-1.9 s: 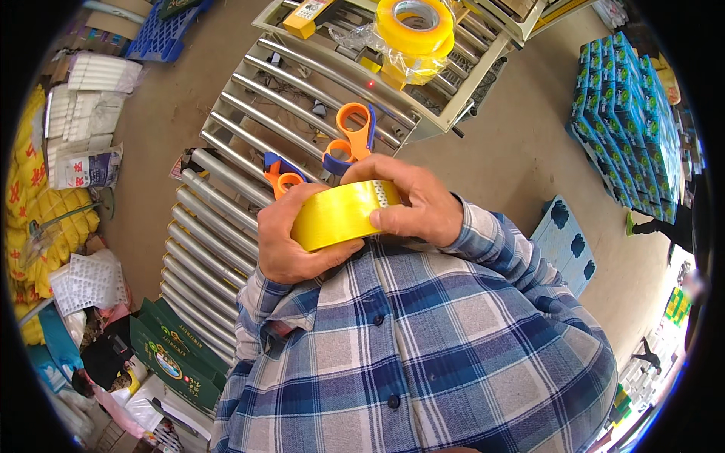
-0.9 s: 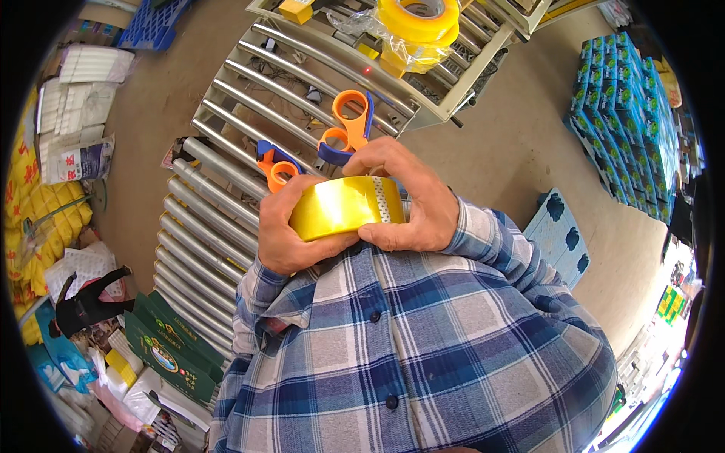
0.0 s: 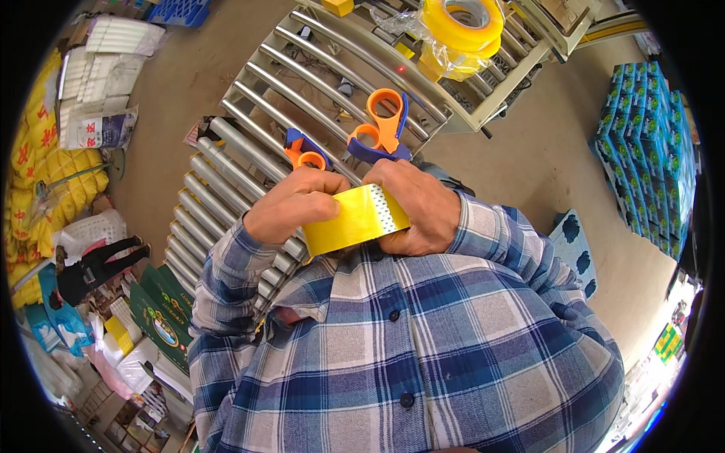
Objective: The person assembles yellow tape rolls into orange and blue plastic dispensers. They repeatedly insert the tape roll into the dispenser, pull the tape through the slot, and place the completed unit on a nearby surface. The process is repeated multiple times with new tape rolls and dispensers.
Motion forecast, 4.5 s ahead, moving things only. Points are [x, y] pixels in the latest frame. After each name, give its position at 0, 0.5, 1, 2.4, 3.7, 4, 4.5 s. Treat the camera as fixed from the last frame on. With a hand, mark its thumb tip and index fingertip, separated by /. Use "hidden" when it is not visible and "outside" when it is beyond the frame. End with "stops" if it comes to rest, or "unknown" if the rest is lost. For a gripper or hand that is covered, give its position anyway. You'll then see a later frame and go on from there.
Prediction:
yellow tape roll: [353, 219] [362, 206] [382, 204] [385, 211] [358, 208] [349, 206] [349, 203]
left hand: [333, 206]/[343, 212] [344, 137]/[366, 178] [349, 162]/[366, 191] [353, 166]/[364, 197] [308, 173]/[338, 190] [313, 171]/[341, 189] [320, 165]/[348, 183]
right hand: [387, 233]/[365, 189] [379, 238]/[365, 166] [395, 191]/[389, 175] [420, 194]/[383, 179] [373, 236]/[378, 200] [364, 232]/[378, 217] [369, 221]/[385, 215]

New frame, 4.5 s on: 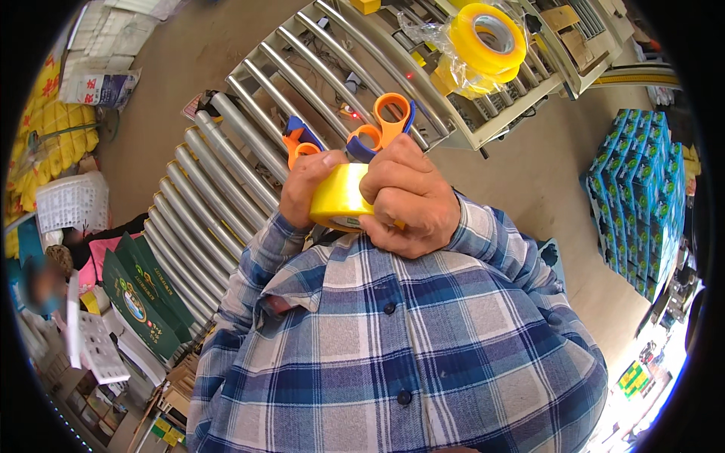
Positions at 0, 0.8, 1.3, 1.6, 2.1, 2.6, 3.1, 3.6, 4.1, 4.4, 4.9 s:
yellow tape roll: [349, 197] [357, 196] [363, 197] [365, 197] [366, 200] [362, 202] [368, 203] [380, 211] [379, 214] [375, 213] [369, 216]
left hand: [325, 154]/[349, 178] [332, 149]/[360, 168] [335, 150]/[362, 168] [336, 149]/[362, 169] [338, 152]/[364, 171] [337, 156]/[358, 171] [338, 157]/[360, 165] [353, 163]/[376, 174] [351, 162]/[376, 180] [346, 162]/[368, 180] [344, 166]/[365, 184]
right hand: [368, 217]/[387, 214] [376, 213]/[400, 206] [380, 221]/[384, 184] [381, 222]/[387, 188] [381, 225]/[391, 196] [379, 214]/[400, 211] [384, 215]/[402, 203] [401, 224]/[412, 203] [400, 227]/[410, 207] [393, 225]/[400, 204] [386, 228]/[398, 212]

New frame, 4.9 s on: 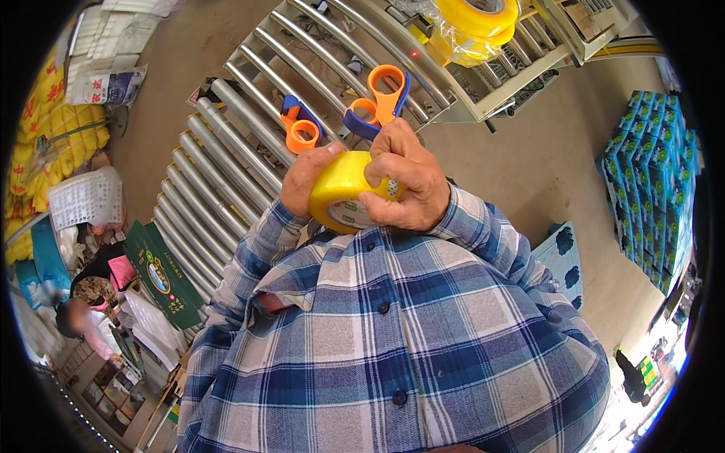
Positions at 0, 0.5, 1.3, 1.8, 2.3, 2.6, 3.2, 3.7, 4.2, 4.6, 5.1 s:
yellow tape roll: [353, 190] [347, 179] [372, 197] [374, 196] [371, 195] [370, 193] [368, 190] stops
left hand: [328, 140]/[353, 158] [313, 142]/[331, 151] [348, 160]/[356, 183] [354, 159]/[357, 184] [348, 159]/[355, 184] [346, 157]/[354, 181] [337, 150]/[351, 173] [349, 151]/[360, 170] [346, 147]/[360, 164] [340, 143]/[360, 163] [354, 151]/[365, 168]
right hand: [368, 201]/[379, 184] [372, 203]/[383, 165] [404, 208]/[388, 169] [406, 205]/[389, 173] [402, 206]/[384, 173] [397, 197]/[383, 170] [409, 173]/[410, 158] [411, 205]/[422, 194] [406, 189]/[415, 189] [420, 163]/[420, 180] [408, 187]/[419, 185]

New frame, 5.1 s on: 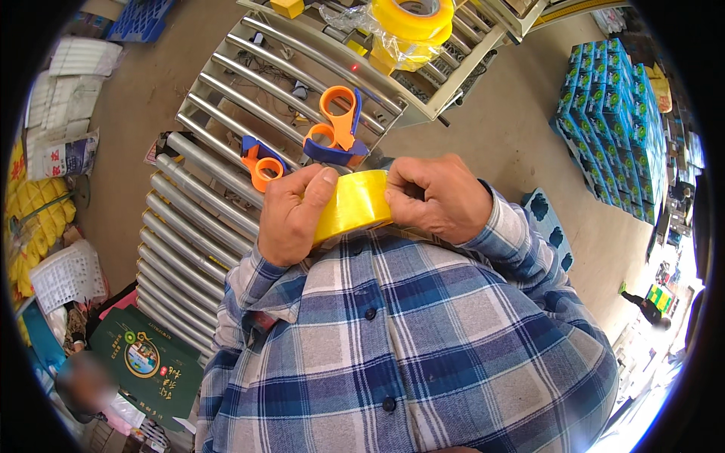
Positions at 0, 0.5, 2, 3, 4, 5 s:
yellow tape roll: [353, 204] [353, 199] [353, 199] [358, 202] [322, 207] [355, 171]
left hand: [329, 174]/[341, 188] [326, 167]/[339, 183] [321, 162]/[337, 183] [334, 169]/[338, 187] [276, 195]/[301, 188] [305, 168]/[296, 158]
right hand: [388, 196]/[396, 191] [392, 198]/[403, 192] [400, 181]/[397, 187] [387, 187]/[400, 185] [405, 155]/[405, 180] [388, 199]/[405, 201]

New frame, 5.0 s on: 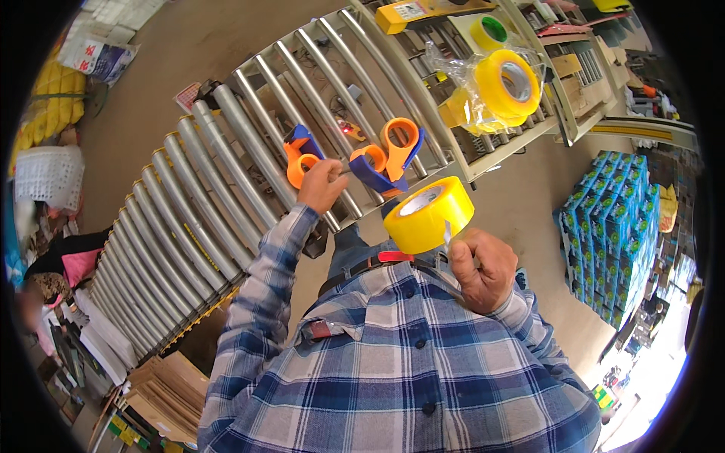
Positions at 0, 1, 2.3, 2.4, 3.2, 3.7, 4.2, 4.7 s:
yellow tape roll: [428, 214] [406, 226] [346, 261] [346, 260] [372, 212] [351, 145] [326, 173] [325, 219]
orange and blue tape dispenser: [402, 144] [265, 187] [265, 210] [265, 210] [268, 246] [354, 249] [351, 255] [348, 276]
nearly empty tape roll with green core: hidden [275, 195] [282, 206] [282, 207] [283, 249] [339, 262] [340, 269] [265, 232]
left hand: [345, 181]/[340, 167] [265, 203]/[267, 201] [276, 218]/[271, 215] [277, 218]/[272, 213] [254, 238]/[284, 210] [326, 279]/[363, 212] [329, 278]/[362, 223] [237, 227]/[265, 194]
right hand: [451, 249]/[458, 255] [448, 250]/[456, 257] [389, 266]/[400, 270] [387, 266]/[400, 269] [416, 189]/[417, 208] [389, 137]/[386, 159] [352, 169]/[353, 186] [358, 199]/[362, 213]

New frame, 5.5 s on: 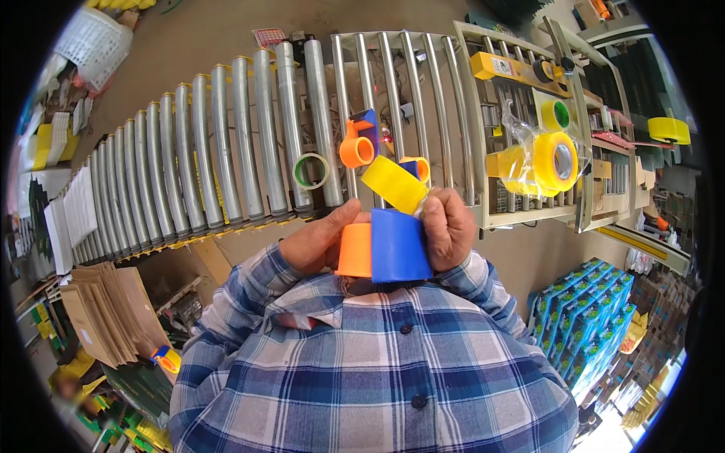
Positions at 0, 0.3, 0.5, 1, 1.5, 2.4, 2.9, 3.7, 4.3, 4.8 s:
yellow tape roll: [394, 185] [364, 186] [351, 190] [362, 161] [358, 187] [253, 226] [245, 212] [237, 211] [223, 215] [218, 207]
orange and blue tape dispenser: [381, 247] [361, 255] [369, 281] [321, 277] [214, 168] [272, 167] [273, 205] [260, 197] [243, 205] [232, 199]
left hand: [355, 198]/[383, 225] [341, 222]/[357, 248] [347, 262]/[374, 265] [329, 282]/[347, 261] [198, 170]/[198, 154] [253, 179]/[269, 173] [241, 213]/[258, 192] [221, 197]/[239, 183] [217, 206]/[217, 186] [218, 216]/[204, 197]
right hand: [432, 201]/[429, 209] [395, 200]/[396, 206] [376, 194]/[376, 203] [387, 165]/[390, 176] [386, 180]/[390, 196] [238, 174]/[247, 196] [243, 152]/[250, 166] [243, 140]/[254, 149] [299, 144]/[302, 147] [300, 169]/[305, 173]

